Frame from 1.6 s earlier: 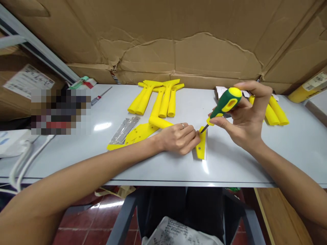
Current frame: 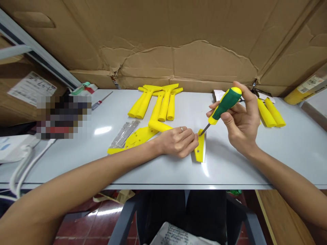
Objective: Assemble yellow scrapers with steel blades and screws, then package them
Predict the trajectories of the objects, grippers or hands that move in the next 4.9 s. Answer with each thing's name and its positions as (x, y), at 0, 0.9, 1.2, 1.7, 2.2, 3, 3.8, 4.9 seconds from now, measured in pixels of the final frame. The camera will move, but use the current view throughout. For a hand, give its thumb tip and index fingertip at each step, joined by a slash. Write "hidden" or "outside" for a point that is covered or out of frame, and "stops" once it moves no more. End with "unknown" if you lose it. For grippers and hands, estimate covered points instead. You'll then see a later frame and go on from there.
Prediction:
green and yellow screwdriver: (222, 108) (220, 116) (221, 115) (225, 118) (255, 99) (218, 111) (223, 116) (223, 110)
right hand: (220, 118)/(235, 86) (204, 139)/(234, 97) (203, 135)/(232, 97) (204, 132)/(248, 103) (228, 112)/(297, 63) (218, 120)/(227, 86) (210, 127)/(228, 93) (217, 119)/(237, 82)

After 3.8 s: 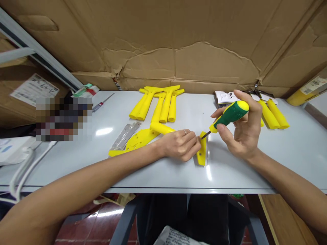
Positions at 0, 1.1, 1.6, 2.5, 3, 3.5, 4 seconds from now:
green and yellow screwdriver: (226, 118) (226, 112) (225, 113) (221, 114) (223, 115) (228, 117) (224, 112)
right hand: (213, 130)/(232, 94) (220, 122)/(241, 83) (220, 123)/(239, 85) (210, 132)/(229, 96) (210, 132)/(233, 94) (208, 132)/(249, 103) (214, 122)/(239, 88)

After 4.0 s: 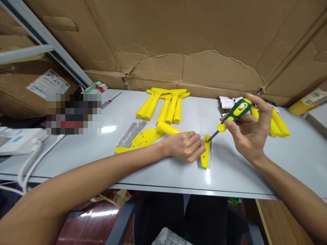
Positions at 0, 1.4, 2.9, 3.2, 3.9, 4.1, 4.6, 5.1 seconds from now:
green and yellow screwdriver: (231, 117) (232, 119) (230, 117) (230, 118) (223, 119) (230, 117) stops
yellow scraper with steel blade: (205, 150) (205, 151) (209, 150) (209, 144) stops
left hand: (204, 144)/(199, 146) (204, 144)/(200, 144) (207, 145)/(207, 140) (206, 148)/(207, 135) (204, 142)/(203, 138) stops
right hand: (220, 126)/(246, 96) (225, 130)/(248, 105) (218, 127)/(239, 99) (217, 129)/(238, 103) (210, 134)/(229, 105) (214, 128)/(237, 97) (224, 120)/(240, 97) (224, 121)/(240, 100)

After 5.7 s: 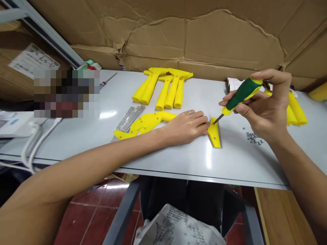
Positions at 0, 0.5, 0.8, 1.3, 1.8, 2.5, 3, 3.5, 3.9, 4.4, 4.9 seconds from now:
green and yellow screwdriver: (239, 97) hidden hidden (242, 94) (241, 92) (238, 94) hidden (245, 115) (246, 124) stops
yellow scraper with steel blade: (213, 133) (213, 132) (213, 132) (213, 133) (212, 132) (213, 133) (212, 133) (213, 126) (189, 58) (208, 27) (209, 3)
black and white packaging card: hidden hidden hidden hidden hidden hidden hidden (250, 84) (248, 87) (267, 82) (249, 81)
left hand: (209, 133)/(208, 124) (208, 132)/(207, 124) (209, 134)/(206, 126) (210, 134)/(207, 125) (209, 134)/(207, 125) (209, 134)/(207, 124) (209, 136)/(207, 126) (206, 128)/(217, 118) (195, 58)/(192, 67) outside/(196, 2) outside/(172, 6)
right hand: (232, 112)/(254, 80) (224, 111)/(253, 78) (222, 114)/(254, 76) (232, 107)/(256, 72) (234, 107)/(257, 74) (229, 108)/(252, 78) (245, 106)/(266, 60) (223, 113)/(222, 102) (247, 108)/(239, 98) (260, 83)/(260, 89) (275, 77)/(252, 95)

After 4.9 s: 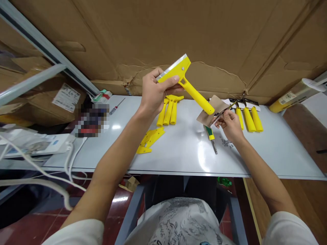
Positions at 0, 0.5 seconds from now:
yellow scraper with steel blade: (184, 82) (196, 91)
left hand: (183, 75)/(167, 81) (197, 88)/(176, 91)

